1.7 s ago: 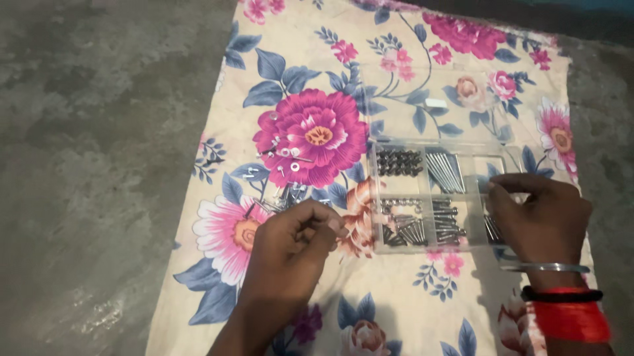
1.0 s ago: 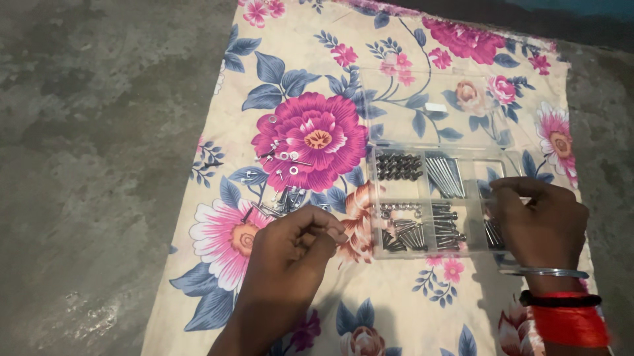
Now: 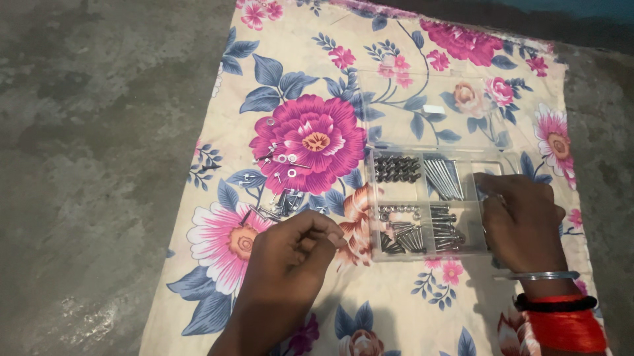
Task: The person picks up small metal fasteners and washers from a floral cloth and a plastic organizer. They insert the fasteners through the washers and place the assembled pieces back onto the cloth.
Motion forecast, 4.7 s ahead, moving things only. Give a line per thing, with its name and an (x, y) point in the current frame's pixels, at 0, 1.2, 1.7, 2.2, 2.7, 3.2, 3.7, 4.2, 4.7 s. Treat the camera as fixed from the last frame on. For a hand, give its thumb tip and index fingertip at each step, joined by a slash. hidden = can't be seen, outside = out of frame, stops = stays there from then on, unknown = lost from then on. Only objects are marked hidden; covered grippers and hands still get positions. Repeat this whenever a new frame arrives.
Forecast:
left hand: (331, 245)/(340, 245) (288, 230)/(290, 206) (272, 239)/(271, 222) (278, 252)/(278, 240) (299, 237)/(292, 241) (341, 246)/(341, 254) (324, 234)/(339, 241) (339, 243)/(354, 236) (343, 250)/(355, 242)
right hand: (493, 200)/(483, 180) (499, 194)/(486, 165) (352, 289)/(331, 276) (327, 325)/(317, 318) (327, 300)/(323, 288) (356, 247)/(353, 229) (359, 247)/(358, 237) (359, 242)/(358, 235) (364, 242)/(362, 230)

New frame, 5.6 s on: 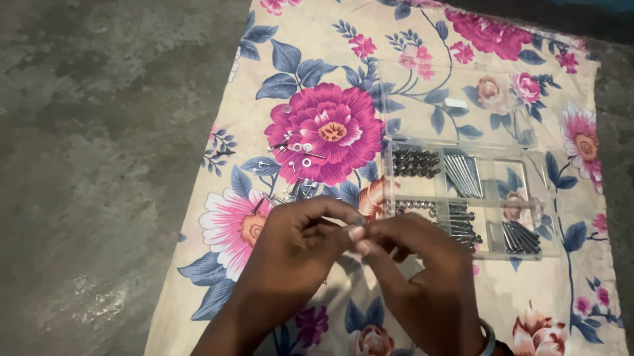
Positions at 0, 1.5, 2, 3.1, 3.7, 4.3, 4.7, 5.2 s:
small silver screw: (361, 224) (511, 192) (503, 191) (497, 194) stops
left hand: (358, 238)/(366, 234) (369, 247)/(365, 230) (367, 248)/(365, 232) (365, 246)/(362, 231) (329, 208)/(337, 207) (307, 200)/(305, 193) (309, 226)/(315, 195) (310, 237)/(316, 199)
right hand: (362, 248)/(367, 232) (516, 183)/(520, 175) (521, 199)/(504, 179) (523, 198)/(513, 175) (528, 197)/(517, 175) (387, 253)/(367, 242) (343, 296)/(328, 248) (338, 299)/(331, 243)

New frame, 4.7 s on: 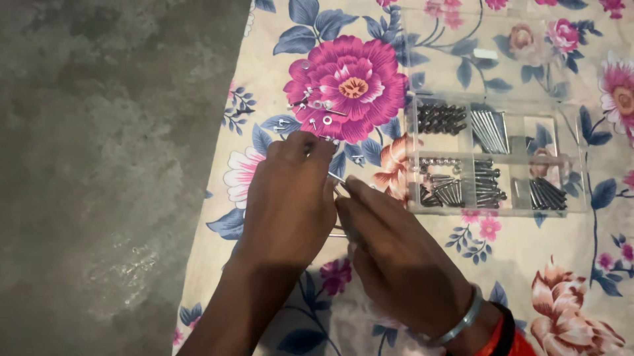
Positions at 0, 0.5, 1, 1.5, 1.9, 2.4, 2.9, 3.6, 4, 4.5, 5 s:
left hand: (325, 178)/(331, 145) (325, 190)/(333, 151) (326, 187)/(335, 148) (309, 175)/(314, 124) (305, 179)/(316, 144) (322, 186)/(325, 162) (311, 181)/(319, 153) (335, 168)/(337, 162) (346, 166)/(347, 168) (325, 148)/(324, 135) (317, 183)/(313, 152)
right hand: (359, 248)/(345, 200) (354, 251)/(348, 195) (340, 244)/(354, 178) (342, 244)/(364, 172) (341, 247)/(360, 174) (343, 248)/(356, 176) (342, 249)/(355, 177) (338, 249)/(351, 177) (337, 238)/(361, 168) (342, 240)/(363, 171) (342, 242)/(350, 178)

